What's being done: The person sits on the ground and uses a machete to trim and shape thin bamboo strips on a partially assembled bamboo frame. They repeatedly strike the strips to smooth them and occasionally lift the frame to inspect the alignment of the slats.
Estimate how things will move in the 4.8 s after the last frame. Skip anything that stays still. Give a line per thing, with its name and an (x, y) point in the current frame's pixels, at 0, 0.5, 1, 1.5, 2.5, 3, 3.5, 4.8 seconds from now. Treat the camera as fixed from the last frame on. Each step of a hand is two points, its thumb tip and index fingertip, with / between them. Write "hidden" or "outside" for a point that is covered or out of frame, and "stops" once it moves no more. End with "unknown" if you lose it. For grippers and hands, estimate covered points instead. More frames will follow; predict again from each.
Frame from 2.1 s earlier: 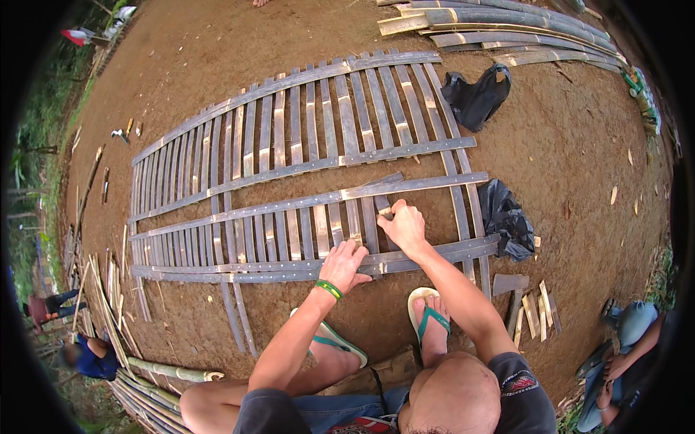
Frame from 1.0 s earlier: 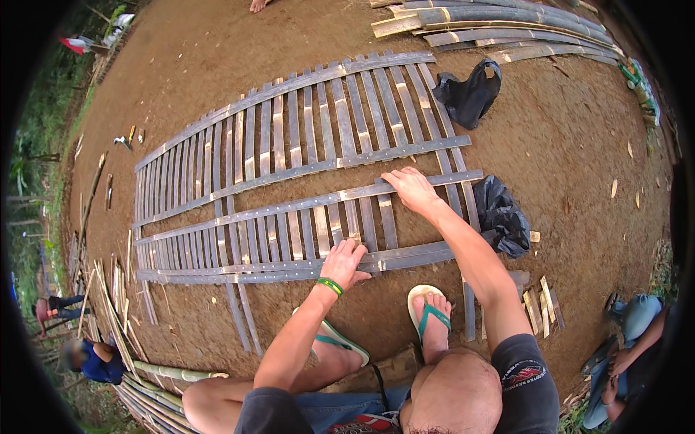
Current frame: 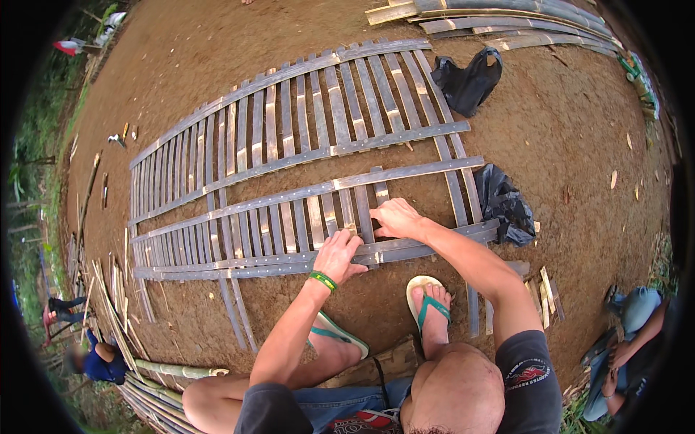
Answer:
short bamboo slat with a pale band: (393, 202) (410, 221) (443, 199) (442, 194) stops
left hand: (363, 269)/(360, 243) (364, 269)/(360, 244) (365, 267)/(361, 243) (365, 266)/(361, 243) (363, 266)/(360, 242) (369, 257)/(361, 235) (377, 192)/(369, 168) (339, 204)/(338, 179)
right hand: (376, 234)/(380, 222) (396, 225)/(398, 220) (481, 199)/(479, 207) (475, 204)/(477, 196) (377, 220)/(393, 202) (378, 224)/(394, 208) (375, 224)/(391, 208) (387, 204)/(396, 197)

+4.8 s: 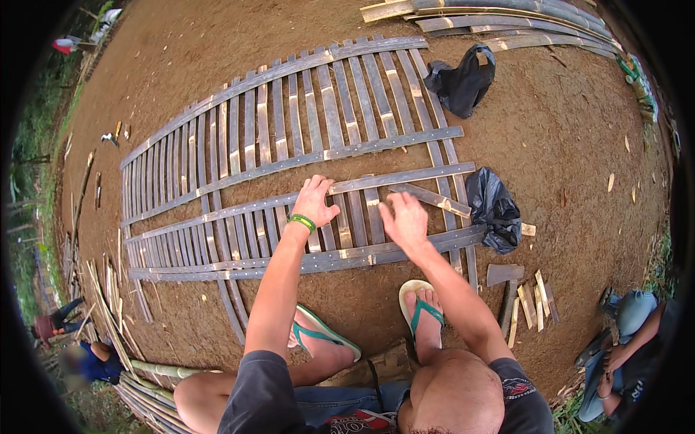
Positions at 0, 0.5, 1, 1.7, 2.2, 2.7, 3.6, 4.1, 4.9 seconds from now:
short bamboo slat with a pale band: (432, 199) (432, 199) (432, 199) (432, 199) (432, 199) (432, 199) (425, 219) (426, 217) (420, 217)
left hand: (333, 207)/(331, 181) (327, 198)/(326, 184) (328, 197)/(327, 184) (331, 200)/(328, 185) (369, 214)/(359, 169) (374, 217)/(365, 174) (391, 252)/(380, 224) (373, 234)/(385, 221) (372, 233)/(382, 222)
right hand: (381, 207)/(390, 200) (389, 184)/(381, 176) (401, 186)/(390, 177) (398, 189)/(388, 177) (392, 189)/(383, 178) (400, 185)/(397, 171) (445, 220)/(441, 205) (429, 214)/(423, 200) (423, 215)/(412, 203)

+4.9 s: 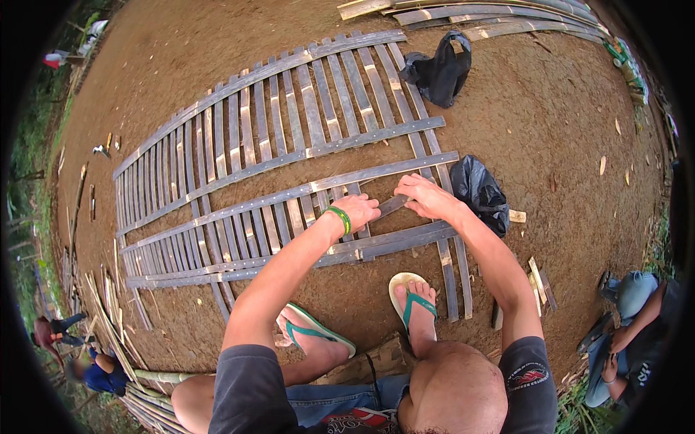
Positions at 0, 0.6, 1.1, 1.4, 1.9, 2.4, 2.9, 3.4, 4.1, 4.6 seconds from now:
short bamboo slat with a pale band: (391, 205) (380, 216) (368, 216) stops
left hand: (359, 228)/(369, 216) (370, 217)/(371, 207) (373, 253)/(358, 230) (374, 263)/(362, 234) (369, 262)/(361, 236) stops
right hand: (410, 207)/(398, 195) (393, 219)/(383, 208) (364, 206)/(368, 189) (366, 209)/(370, 194) (361, 211)/(370, 191) (360, 212)/(370, 194) (362, 197)/(361, 166) (362, 200)/(356, 169) stops

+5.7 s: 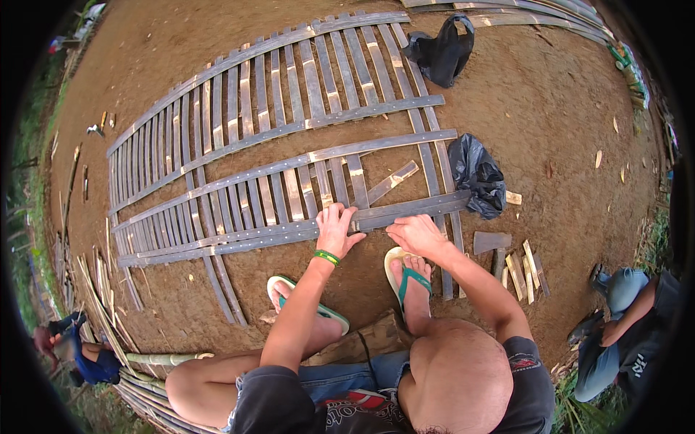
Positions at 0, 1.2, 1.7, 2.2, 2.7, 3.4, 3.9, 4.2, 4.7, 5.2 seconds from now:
hatchet with a broad blade: (496, 252) (496, 252) (496, 252) (496, 252) (493, 252) (488, 260) (434, 232) (431, 189) (447, 199) (445, 198)
left hand: (360, 237)/(354, 208) (360, 239)/(349, 217) (389, 240)/(393, 228) (313, 175)/(311, 170) (338, 146)/(335, 138) (348, 150)/(347, 144) (347, 151)/(345, 144) stops
right hand: (391, 235)/(392, 232) (392, 238)/(392, 233) (398, 232)/(401, 226) (454, 260)/(466, 250) (490, 262)/(503, 256) (487, 271)/(495, 262) (435, 242)/(436, 229) (426, 201)/(426, 198) (435, 212)/(440, 209) (432, 213)/(437, 212)

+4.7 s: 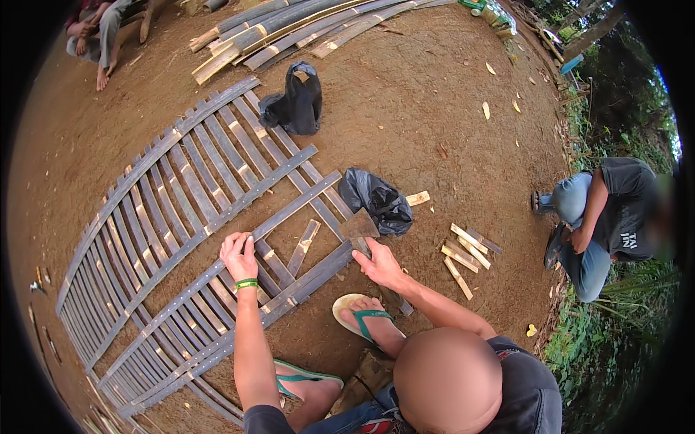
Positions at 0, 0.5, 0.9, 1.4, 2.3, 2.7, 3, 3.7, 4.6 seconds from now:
hatchet with a broad blade: (359, 235) (357, 236) (359, 244) (361, 249) (365, 248) (363, 249) (360, 250) (316, 238) (266, 233)
right hand: (355, 251)/(359, 245) (353, 253)/(358, 249) (355, 258)/(359, 255) (356, 262)/(358, 258) (357, 261)/(359, 256) (357, 261)/(358, 257) (357, 262)/(359, 258) (320, 254)/(323, 245) (273, 246)/(271, 227)

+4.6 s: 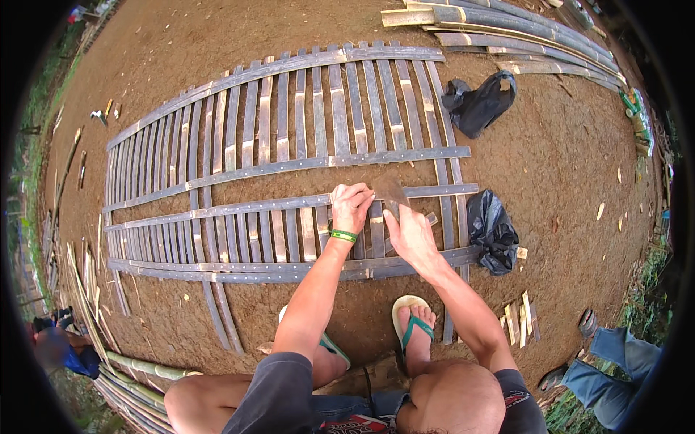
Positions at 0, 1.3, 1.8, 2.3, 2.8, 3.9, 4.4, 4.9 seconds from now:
hatchet with a broad blade: (392, 199) (412, 215) (412, 215) (411, 215) (402, 207) (431, 221) (428, 219) (399, 193)
left hand: (372, 195)/(372, 190) (391, 237)/(369, 202) (389, 243)/(369, 207) (389, 243)/(369, 207) (388, 242)/(371, 209) (387, 245)/(373, 209) (385, 243)/(372, 218) (388, 243)/(376, 218)
right hand: (387, 213)/(395, 195) (403, 232)/(412, 221) (404, 233)/(412, 224) (403, 233)/(411, 225) (396, 221)/(404, 205) (418, 248)/(423, 228) (421, 245)/(429, 228) (405, 220)/(414, 203)

